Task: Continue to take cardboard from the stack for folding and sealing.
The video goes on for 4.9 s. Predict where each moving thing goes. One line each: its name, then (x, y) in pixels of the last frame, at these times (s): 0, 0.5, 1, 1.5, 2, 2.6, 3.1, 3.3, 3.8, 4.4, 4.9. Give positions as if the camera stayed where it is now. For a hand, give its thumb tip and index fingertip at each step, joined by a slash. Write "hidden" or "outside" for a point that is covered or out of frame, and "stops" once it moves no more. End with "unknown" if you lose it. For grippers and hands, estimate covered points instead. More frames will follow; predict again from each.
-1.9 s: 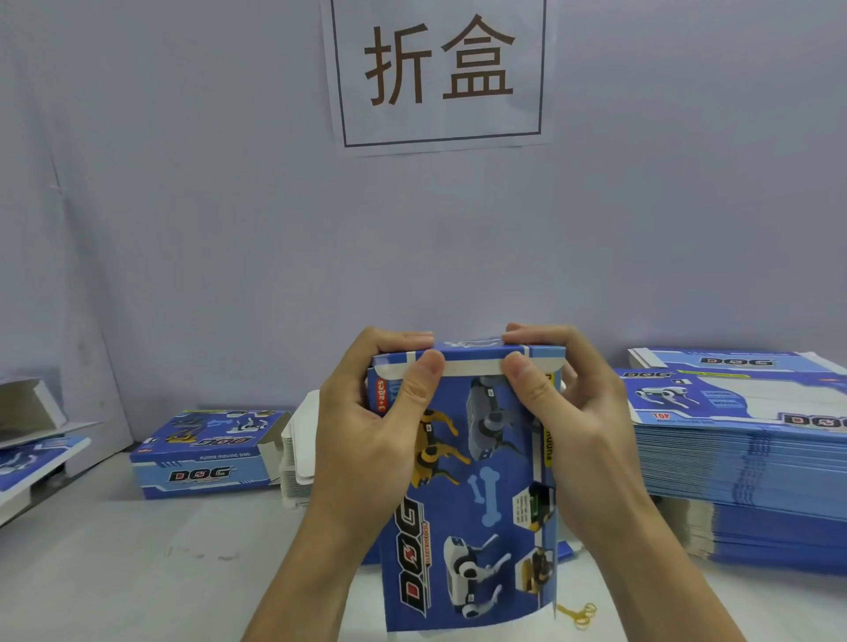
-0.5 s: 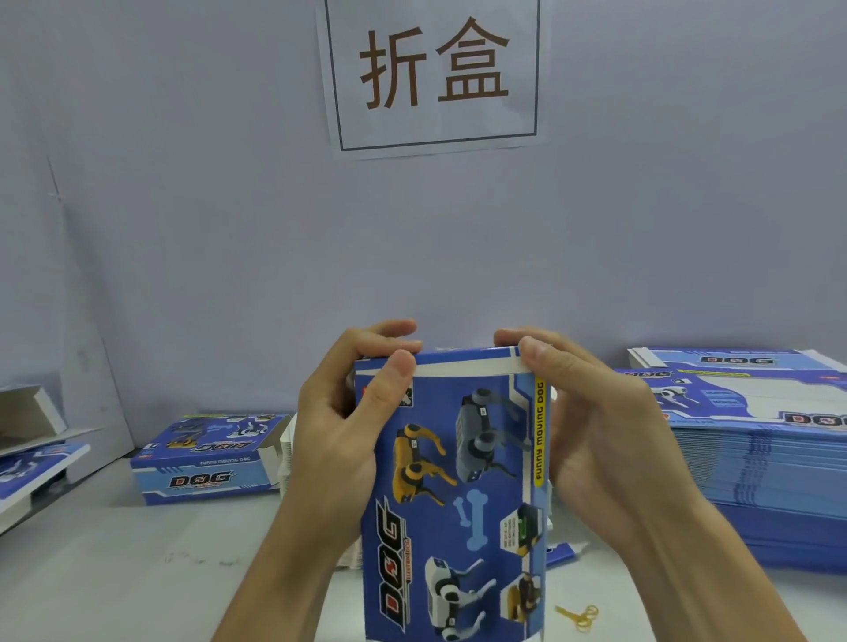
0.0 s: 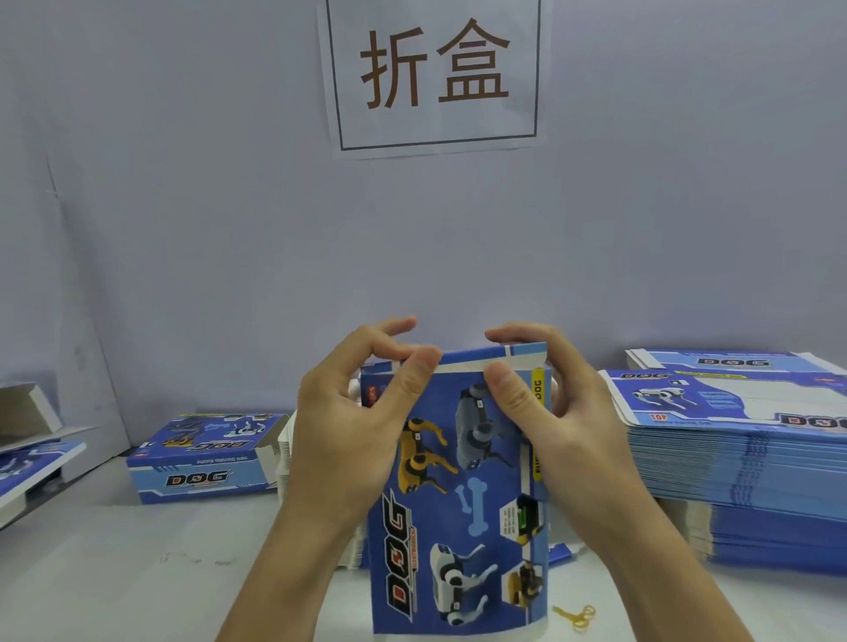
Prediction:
blue robot dog cardboard box: (458, 492) (440, 494) (445, 491) (432, 435) (370, 333) (464, 461) (493, 492) (468, 515) (459, 504) (461, 502) (466, 495)
left hand: (422, 351)/(422, 365) (441, 348)/(452, 320) (447, 382)/(449, 337) (368, 340)/(363, 317) (255, 368)/(260, 374) (427, 340)/(370, 268) (413, 341)/(442, 378) (404, 370)/(412, 389) (373, 358)/(407, 370) (454, 398)/(430, 381) (436, 363)/(428, 353)
right hand: (498, 368)/(490, 339) (434, 398)/(458, 303) (464, 375)/(482, 297) (512, 341)/(519, 268) (502, 386)/(552, 312) (486, 407)/(492, 319) (580, 315)/(501, 358) (520, 371)/(501, 380) (537, 367)/(513, 390) (513, 379)/(485, 361) (519, 377)/(508, 347)

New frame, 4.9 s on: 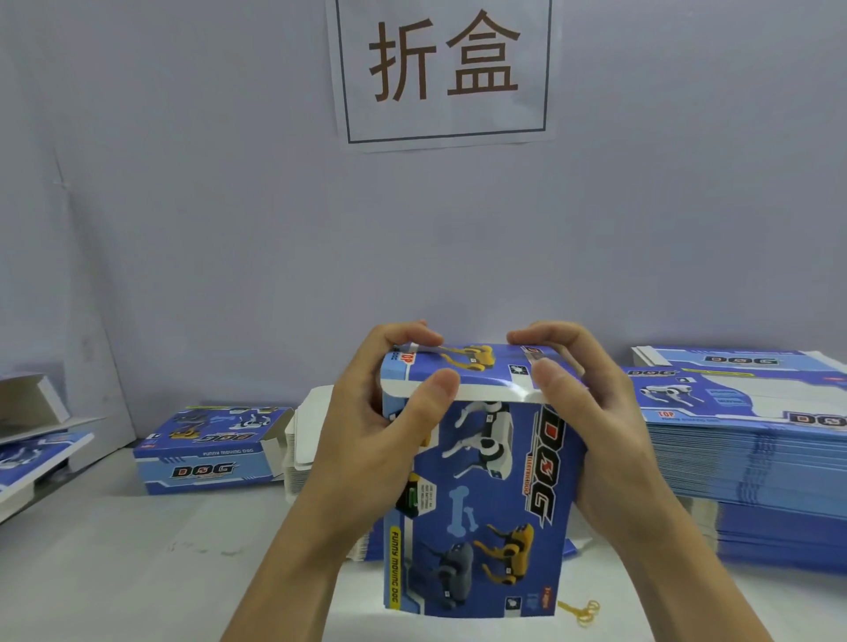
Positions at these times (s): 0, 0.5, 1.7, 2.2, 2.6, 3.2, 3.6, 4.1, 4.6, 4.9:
blue robot dog cardboard box: (476, 487) (480, 492) (471, 487) (492, 492) (485, 489) (484, 480) (456, 457) (502, 499) (522, 510) (527, 495)
left hand: (448, 355)/(439, 346) (428, 332)/(431, 347) (415, 346)/(442, 352) (469, 394)/(463, 355) (422, 351)/(455, 342) (473, 388)/(462, 398) (387, 327)/(388, 336) (430, 453)/(442, 369) (366, 378)/(400, 411) (395, 403)/(412, 371)
right hand: (531, 370)/(518, 341) (534, 351)/(504, 348) (548, 386)/(516, 366) (568, 387)/(541, 367) (573, 387)/(544, 370) (539, 345)/(522, 383) (484, 405)/(490, 331) (526, 492)/(491, 375) (550, 487)/(501, 404) (565, 455)/(514, 402)

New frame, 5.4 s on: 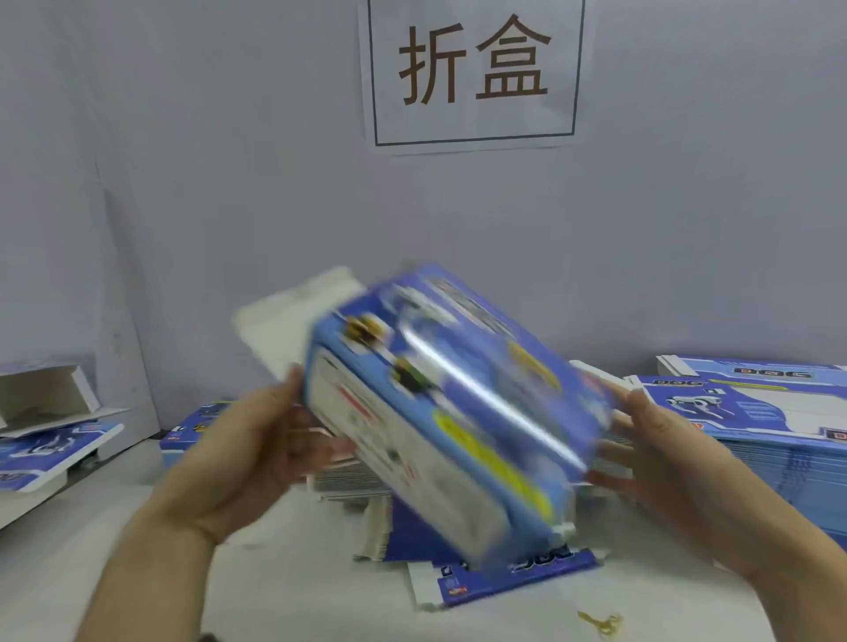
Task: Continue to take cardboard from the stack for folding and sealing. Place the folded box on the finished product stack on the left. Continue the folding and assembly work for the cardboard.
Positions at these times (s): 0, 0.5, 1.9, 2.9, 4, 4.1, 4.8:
blue robot dog cardboard box: hidden (470, 400) (559, 320) (526, 315) (454, 385) (492, 405) (480, 435)
left hand: (304, 353)/(349, 384) (432, 431)/(420, 402) (444, 382)/(377, 355) (464, 386)/(487, 288) (456, 371)/(460, 347) (493, 418)/(494, 364) (421, 300)/(395, 276)
right hand: (635, 390)/(561, 365) (563, 419)/(535, 402) (578, 381)/(571, 349) (575, 386)/(574, 298) (596, 366)/(565, 293) (605, 354)/(583, 283) (519, 391)/(558, 294)

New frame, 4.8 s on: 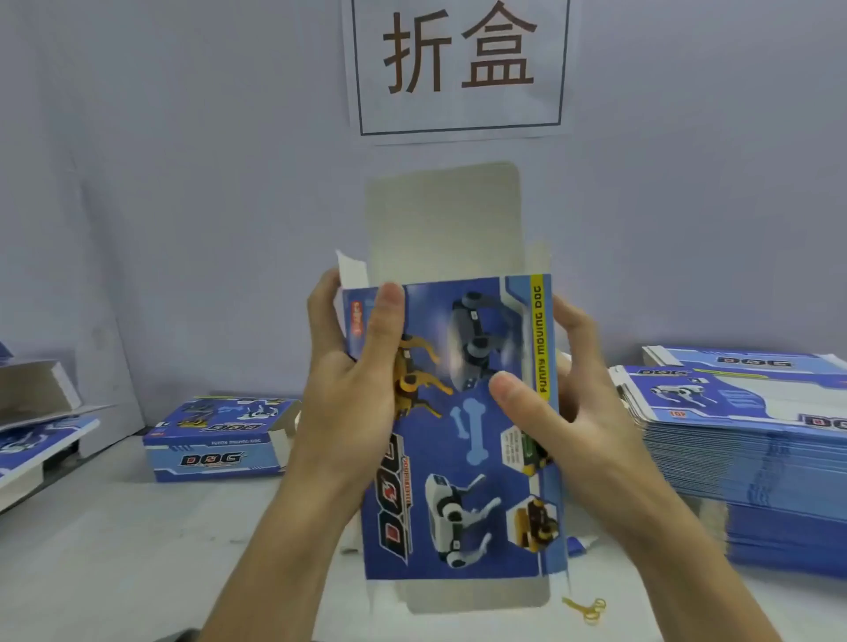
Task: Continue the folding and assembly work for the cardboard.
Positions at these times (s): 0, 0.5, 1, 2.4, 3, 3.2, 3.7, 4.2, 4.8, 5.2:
blue robot dog cardboard box: (461, 424) (502, 445) (493, 481) (489, 472) (493, 473) (491, 476) (491, 462) (489, 467) (488, 468) (324, 339)
left hand: (399, 287)/(375, 264) (426, 311)/(452, 329) (402, 324)/(439, 327) (477, 342)/(459, 341) (440, 328)/(452, 323) (429, 332)/(442, 326) (482, 367)/(460, 336) (465, 348)/(459, 352) (457, 343)/(461, 340) (218, 327)/(214, 351)
right hand: (499, 379)/(539, 281) (558, 340)/(542, 321) (578, 347)/(548, 334) (559, 351)/(526, 333) (553, 327)/(531, 333) (549, 339)/(527, 334) (579, 331)/(527, 339) (592, 315)/(532, 343) (553, 347)/(528, 348) (465, 352)/(465, 418)

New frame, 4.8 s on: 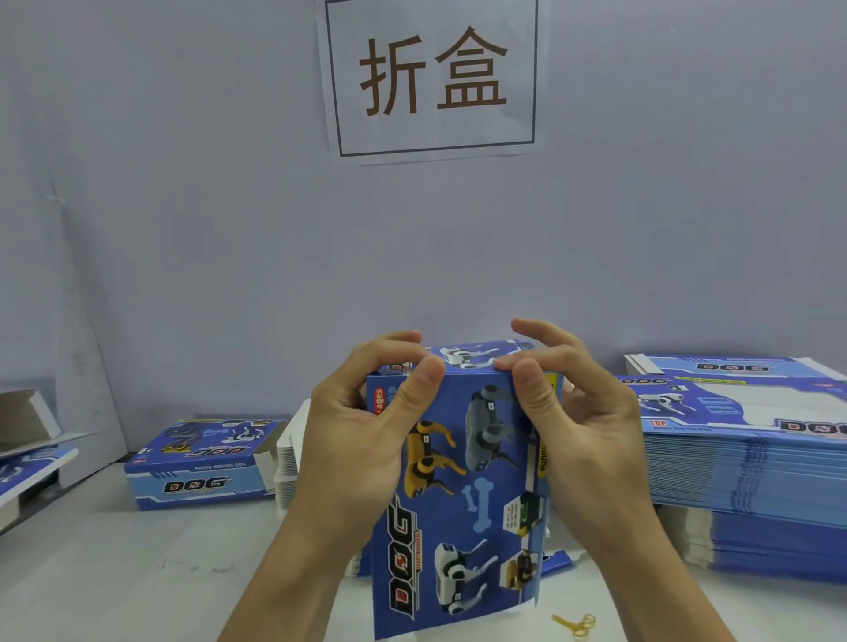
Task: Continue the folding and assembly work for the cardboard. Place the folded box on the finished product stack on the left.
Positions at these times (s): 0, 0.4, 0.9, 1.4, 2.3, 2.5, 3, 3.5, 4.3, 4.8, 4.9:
blue robot dog cardboard box: (461, 490) (303, 362) (511, 344) (431, 474) (472, 497) (467, 501) (464, 489) (420, 491) hidden hidden hidden
blue robot dog cardboard box: hidden (435, 434) (435, 434) (435, 434) (435, 434) (435, 434) (435, 434) (435, 434) (524, 406) (485, 302) (464, 328)
left hand: (426, 365)/(432, 361) (193, 354)/(190, 378) (419, 366)/(393, 360) (393, 343)/(352, 257) (391, 357)/(404, 310) (363, 334)/(393, 361) (398, 342)/(425, 340) (377, 408)/(349, 339) (506, 455)/(489, 462) (394, 387)/(390, 362) (395, 404)/(399, 375)
right hand: (523, 365)/(498, 367) (440, 371)/(445, 436) (565, 328)/(552, 343) (482, 412)/(518, 269) (535, 369)/(508, 329) (514, 344)/(509, 375) (528, 350)/(503, 348) (610, 345)/(558, 318) (494, 407)/(524, 399) (506, 426)/(520, 340) (493, 444)/(505, 337)

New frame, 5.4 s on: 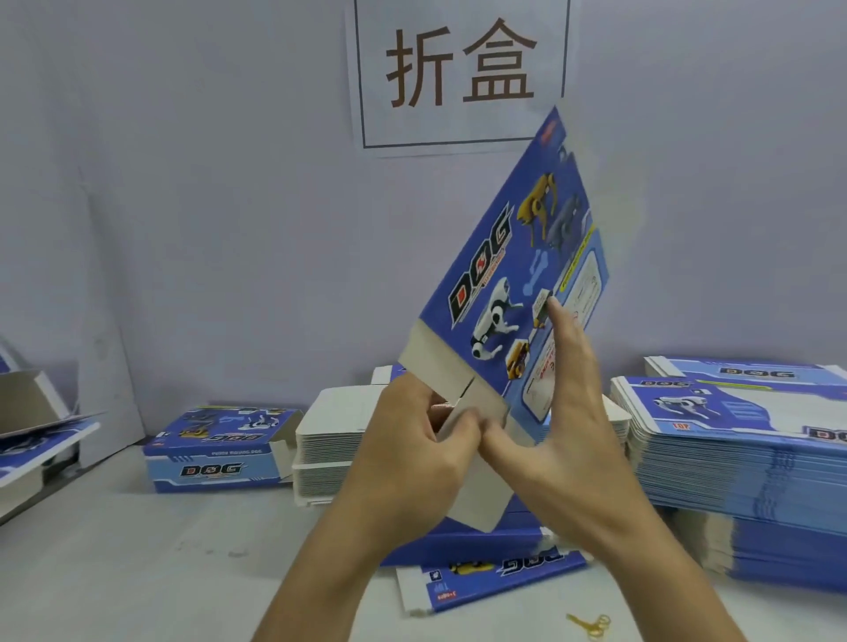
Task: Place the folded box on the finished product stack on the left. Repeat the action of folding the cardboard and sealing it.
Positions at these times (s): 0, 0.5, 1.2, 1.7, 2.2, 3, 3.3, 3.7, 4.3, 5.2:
blue robot dog cardboard box: (516, 298) (532, 322) (395, 375) (439, 371) (510, 393) (492, 467) (500, 489) (484, 480) (487, 472) (489, 484)
left hand: (477, 404)/(480, 423) (458, 383)/(469, 280) (382, 352)/(394, 343) (394, 390)/(383, 353) (495, 369)/(437, 299) (460, 356)/(443, 300) (448, 364)/(459, 390) (391, 334)/(430, 346) (441, 347)/(459, 331) (413, 327)/(440, 325)
right hand: (472, 413)/(553, 290) (563, 401)/(596, 300) (449, 480)/(420, 353) (526, 346)/(503, 321) (584, 336)/(557, 287) (548, 353)/(533, 301) (574, 365)/(547, 358) (580, 336)/(519, 350) (563, 351)/(532, 322) (546, 333)/(531, 346)

